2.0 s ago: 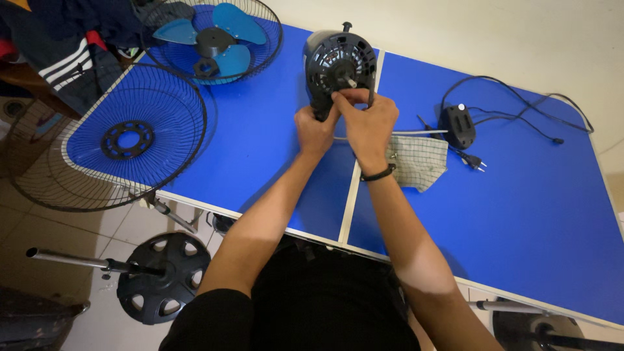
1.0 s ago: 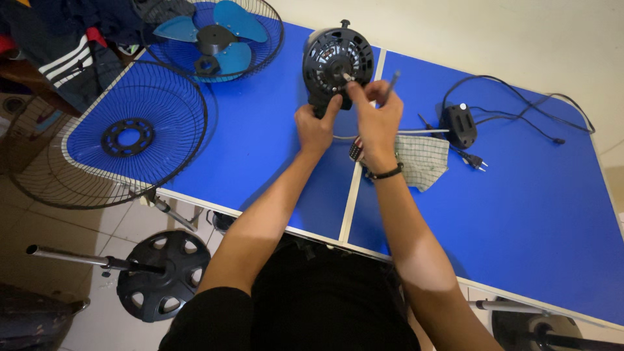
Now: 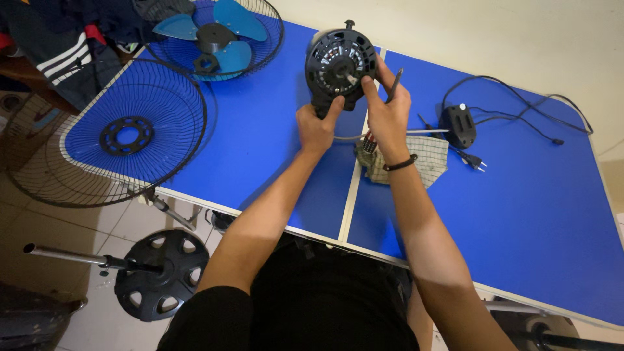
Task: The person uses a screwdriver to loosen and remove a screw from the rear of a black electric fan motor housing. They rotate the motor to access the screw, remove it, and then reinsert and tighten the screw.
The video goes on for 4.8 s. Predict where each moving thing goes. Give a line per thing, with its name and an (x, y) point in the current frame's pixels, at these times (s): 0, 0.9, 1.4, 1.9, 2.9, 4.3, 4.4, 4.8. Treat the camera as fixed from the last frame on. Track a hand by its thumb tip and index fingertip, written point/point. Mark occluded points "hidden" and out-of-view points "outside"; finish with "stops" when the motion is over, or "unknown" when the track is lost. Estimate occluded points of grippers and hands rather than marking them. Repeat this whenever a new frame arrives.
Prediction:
screwdriver with flag-patterned handle: (371, 140) (373, 140) (373, 138) (373, 139) (373, 142) (362, 133) (366, 138) (377, 129)
left hand: (343, 98)/(336, 112) (337, 98)/(334, 119) (332, 94)/(331, 119) stops
right hand: (366, 79)/(375, 54) (365, 76)/(374, 56) (365, 75)/(374, 53) (362, 80)/(375, 56) (365, 81)/(376, 59) (366, 153)/(373, 137) (370, 154)/(376, 136) (382, 146)/(385, 127)

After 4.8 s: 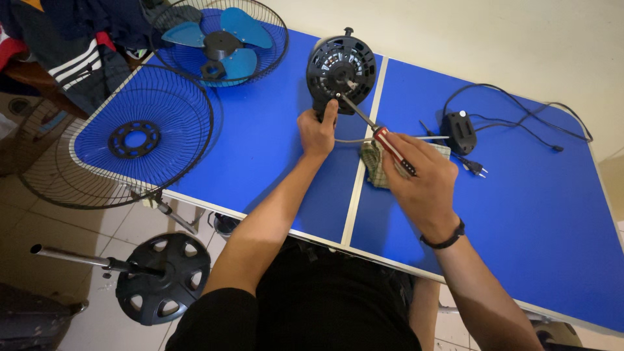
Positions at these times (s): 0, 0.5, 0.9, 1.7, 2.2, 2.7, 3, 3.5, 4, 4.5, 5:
screwdriver with flag-patterned handle: (380, 134) (376, 133) (376, 132) (363, 114) (365, 109) (369, 112) (368, 113) (365, 116) (363, 121) (370, 122) (369, 121)
right hand: (385, 150)/(388, 132) (380, 148)/(381, 129) (379, 147)/(380, 128) (360, 130)/(365, 109) (372, 126)/(374, 104) (381, 132)/(389, 100) (376, 130)/(381, 113) (377, 139)/(387, 115) (379, 148)/(378, 128) (380, 148)/(388, 136) (381, 142)/(396, 126)

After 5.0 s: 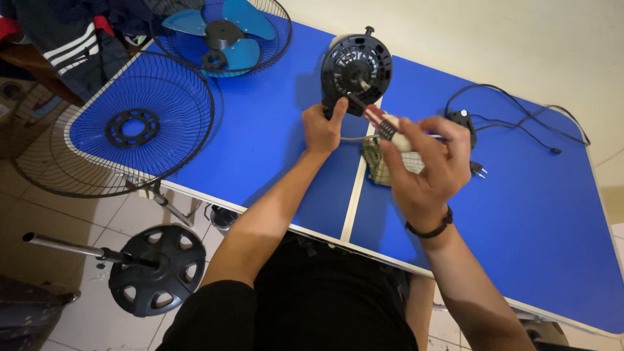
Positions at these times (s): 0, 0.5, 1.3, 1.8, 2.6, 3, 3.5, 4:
screwdriver with flag-patterned handle: (377, 118) (377, 111) (369, 110) (368, 115) (373, 110) (375, 107) stops
right hand: (388, 140)/(405, 124) (387, 132)/(401, 110) (388, 133)/(387, 111) (387, 143)/(387, 118) (382, 130)/(397, 104) (384, 124)/(394, 104) (387, 120)/(403, 94) (390, 111)/(402, 90)

